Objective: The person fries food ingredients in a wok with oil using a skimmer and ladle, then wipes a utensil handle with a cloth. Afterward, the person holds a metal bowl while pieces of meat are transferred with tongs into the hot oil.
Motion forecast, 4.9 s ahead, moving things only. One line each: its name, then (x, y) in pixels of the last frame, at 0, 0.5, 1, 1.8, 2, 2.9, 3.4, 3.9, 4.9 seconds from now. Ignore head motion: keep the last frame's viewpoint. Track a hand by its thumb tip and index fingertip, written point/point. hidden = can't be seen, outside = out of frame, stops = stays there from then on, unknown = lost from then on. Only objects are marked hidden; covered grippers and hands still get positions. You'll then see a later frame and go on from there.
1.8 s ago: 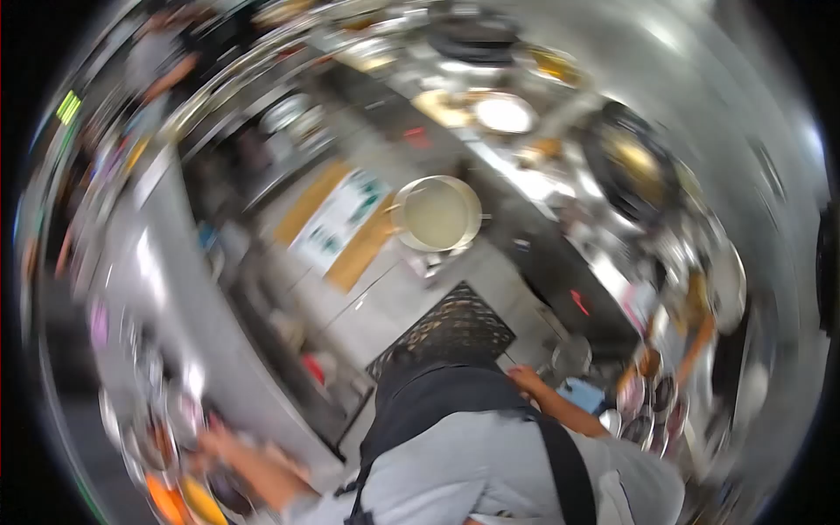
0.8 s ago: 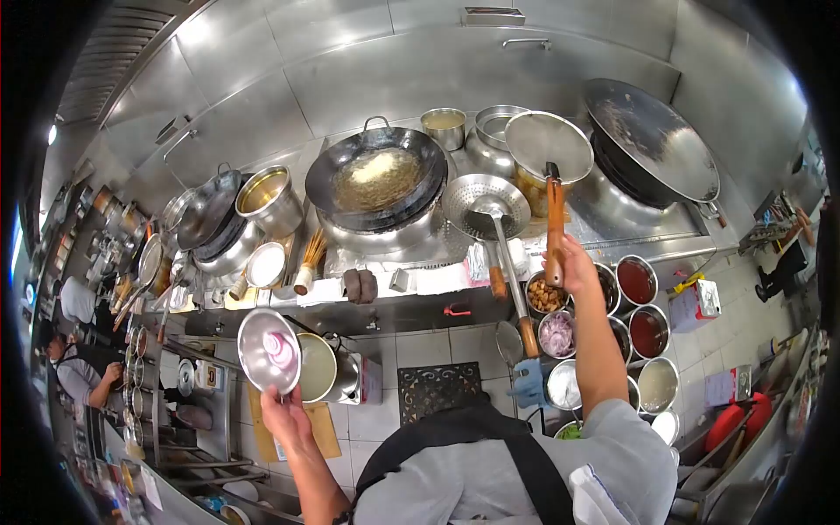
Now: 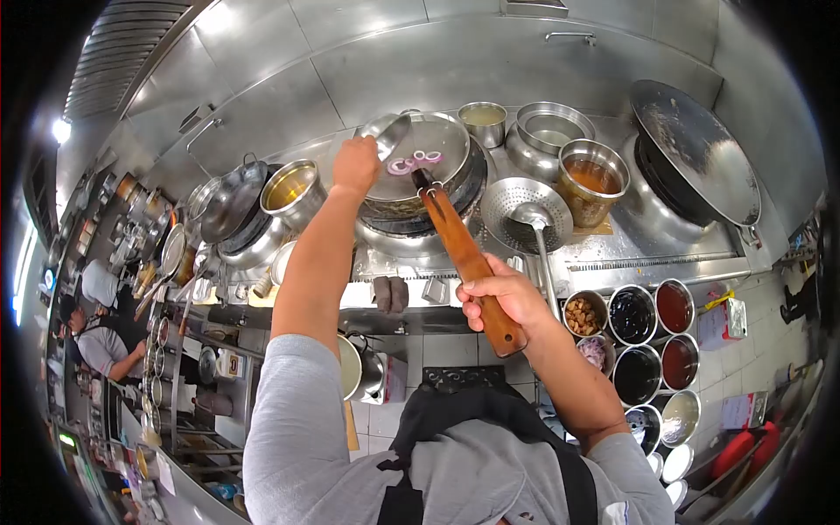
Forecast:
small steel bowl: (386, 135) (308, 165) (242, 409) hidden hidden hidden hidden hidden hidden
sliced onion rings: (412, 161) (427, 175) (413, 180) (396, 180) (386, 184) (420, 176) (419, 178) (413, 177) (411, 182)
mesh skimmer with wooden handle: (424, 184) (434, 193) (426, 197) (417, 207) (408, 208) (412, 204) (415, 202) (404, 204) (405, 202)
left hand: (376, 148)/(371, 149) (299, 193)/(302, 202) (256, 431)/(260, 425) (288, 413)/(297, 404) (373, 303)/(392, 297) (430, 266)/(428, 264) (428, 265)/(433, 261) (405, 253)/(413, 251) (393, 258)/(400, 257)
right hand: (469, 285)/(465, 257) (445, 254)/(446, 244) (443, 258)/(442, 252) (429, 258)/(429, 249) (424, 275)/(422, 270) (520, 447)/(523, 445) (523, 436)/(524, 437) (521, 439)/(522, 438) (525, 446)/(525, 443)

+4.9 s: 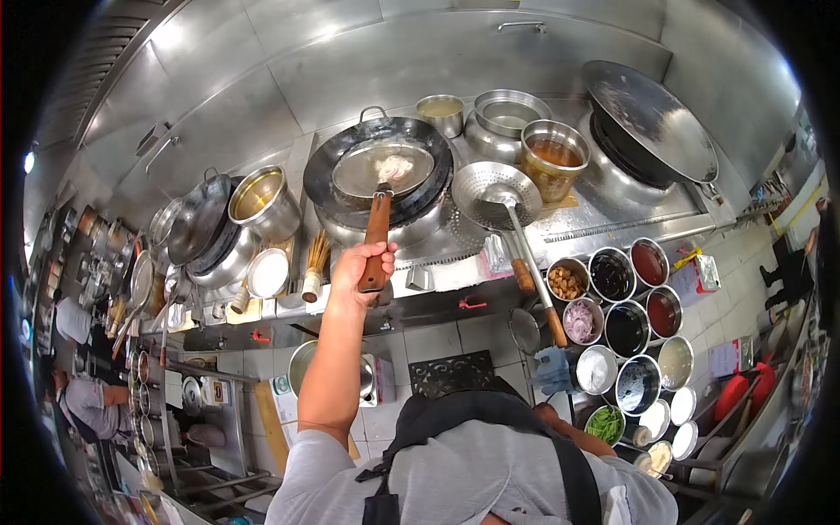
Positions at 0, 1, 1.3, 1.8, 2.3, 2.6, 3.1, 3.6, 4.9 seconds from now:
sliced onion rings: (392, 168) (369, 171) (338, 178) (335, 167) (402, 140) (405, 137) (400, 137) (379, 146) (326, 116)
mesh skimmer with wooden handle: (383, 192) (365, 193) (346, 195) (331, 185) (396, 150) (405, 143) (400, 139) (370, 155) (332, 161)
long steel ladle: (528, 253) (528, 253) (528, 253) (521, 246) (499, 115) (492, 57) (514, 66) (494, 88) (429, 121)
right hand: (530, 420)/(529, 417) (529, 418)/(527, 415) (518, 395)/(518, 391) (540, 328)/(545, 310) (509, 174)/(513, 157) (504, 80)/(505, 69) (502, 93)/(515, 84) (501, 164)/(502, 145) (433, 166)/(435, 162)

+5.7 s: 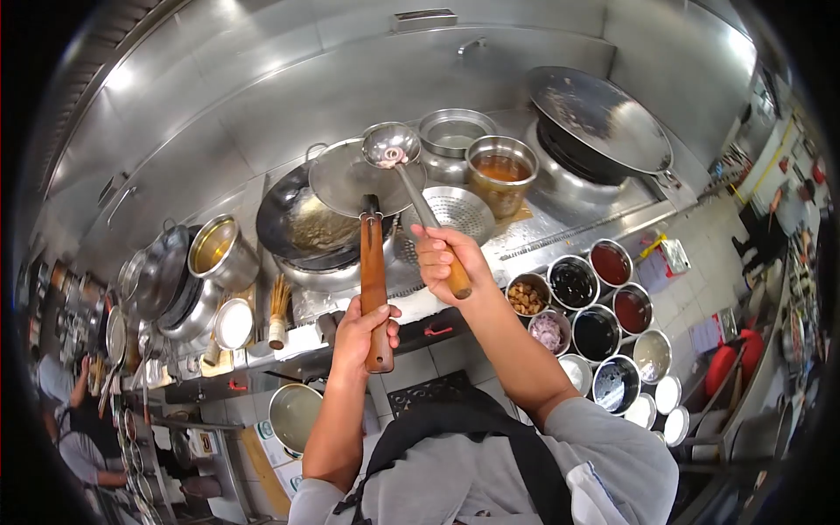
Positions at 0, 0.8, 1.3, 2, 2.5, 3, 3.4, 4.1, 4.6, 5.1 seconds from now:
sliced onion rings: (391, 155) (557, 128) (410, 406) outside outside outside outside hidden hidden hidden
mesh skimmer with wooden handle: (370, 207) (514, 175) stops
long steel ladle: (419, 202) (569, 207) (391, 299) outside outside outside outside (416, 259) (478, 271) (483, 277)
left hand: (387, 306)/(380, 299) (525, 243)/(534, 257) (383, 410)/(391, 419) outside outside outside outside outside/(330, 524) (403, 427)/(390, 415) (485, 290)/(486, 301)
right hand: (434, 227)/(419, 227) (581, 268)/(568, 251) (461, 358)/(434, 345) outside outside outside outside (420, 365)/(420, 329) (502, 330)/(508, 302) (515, 361)/(527, 331)

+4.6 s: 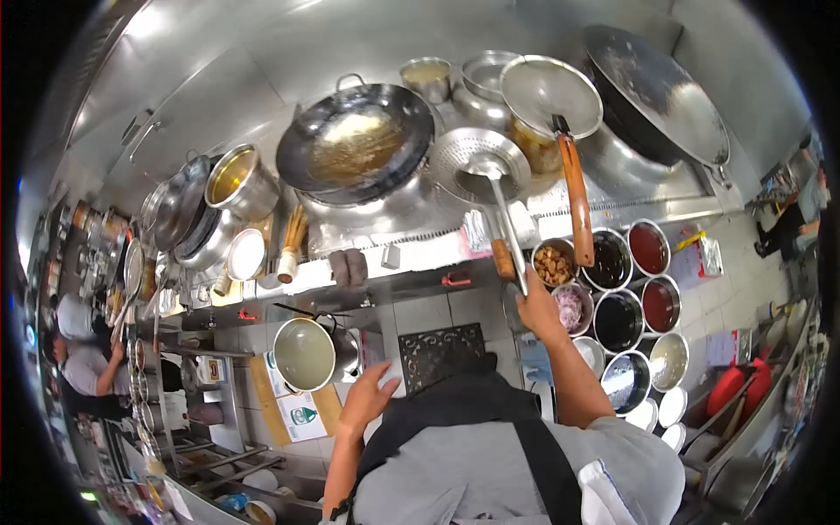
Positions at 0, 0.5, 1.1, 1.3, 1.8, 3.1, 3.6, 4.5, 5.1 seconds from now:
mesh skimmer with wooden handle: (560, 127) (560, 127) (560, 127) (560, 127) (562, 130) (280, 148) (349, 142) (328, 150) (276, 133)
pale yellow food chunks: (352, 129) (352, 129) (352, 129) (352, 129) (352, 129) (352, 129) (382, 116) (345, 125) (334, 123)
left hand: (397, 382)/(387, 367) (509, 250)/(509, 261) (512, 233)/(514, 245) (499, 237)/(495, 261) (588, 204)/(591, 218) (285, 220)/(282, 199) (346, 193)/(344, 183) (329, 212)/(325, 197) (277, 214)/(270, 188)
right hand: (521, 296)/(532, 266) (528, 333)/(546, 303) (533, 312)/(540, 297) (551, 319)/(546, 312) (518, 403)/(519, 399) (505, 387)/(508, 386) (506, 381)/(506, 380) (509, 380)/(508, 377) (507, 373)/(507, 374)

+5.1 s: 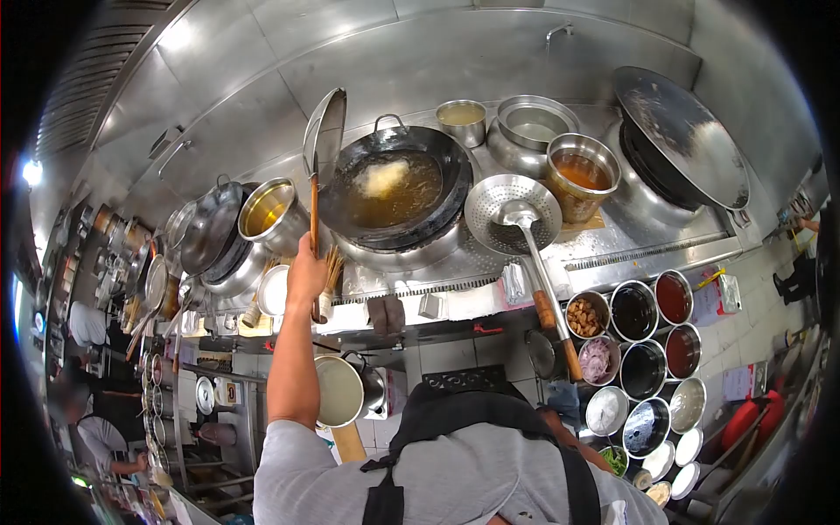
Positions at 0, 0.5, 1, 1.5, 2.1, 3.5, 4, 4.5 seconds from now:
mesh skimmer with wooden handle: (316, 173) (342, 214) (391, 190) (305, 166) (362, 169) (340, 193) (394, 172) (349, 177)
pale yellow food chunks: (386, 176) (386, 176) (386, 176) (386, 176) (401, 176) (404, 185) (437, 167) (416, 181)
left hand: (320, 260)/(312, 232) (350, 312)/(339, 284) (382, 281)/(377, 256) (313, 248)/(304, 219) (358, 241)/(355, 219) (339, 270)/(335, 247) (393, 259)/(388, 235) (361, 259)/(354, 235)

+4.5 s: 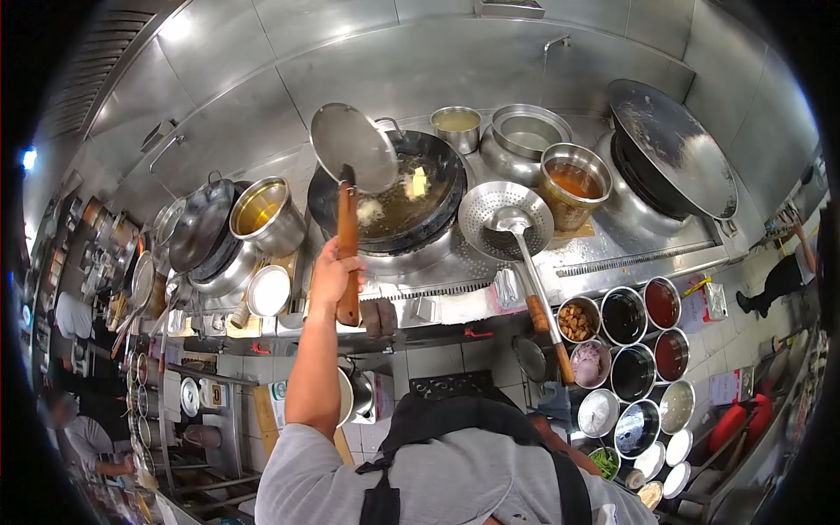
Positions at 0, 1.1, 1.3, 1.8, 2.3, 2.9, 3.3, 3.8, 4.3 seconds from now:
mesh skimmer with wooden handle: (348, 177) (390, 172) (385, 170) (303, 177) (369, 181) (369, 180) (304, 179) (371, 186) (375, 175)
left hand: (359, 260)/(351, 236) (393, 272)/(384, 243) (390, 275)/(378, 242) (312, 264)/(303, 234) (363, 250)/(360, 230) (373, 259)/(365, 236) (316, 269)/(309, 241) (364, 261)/(360, 239) (382, 266)/(373, 240)

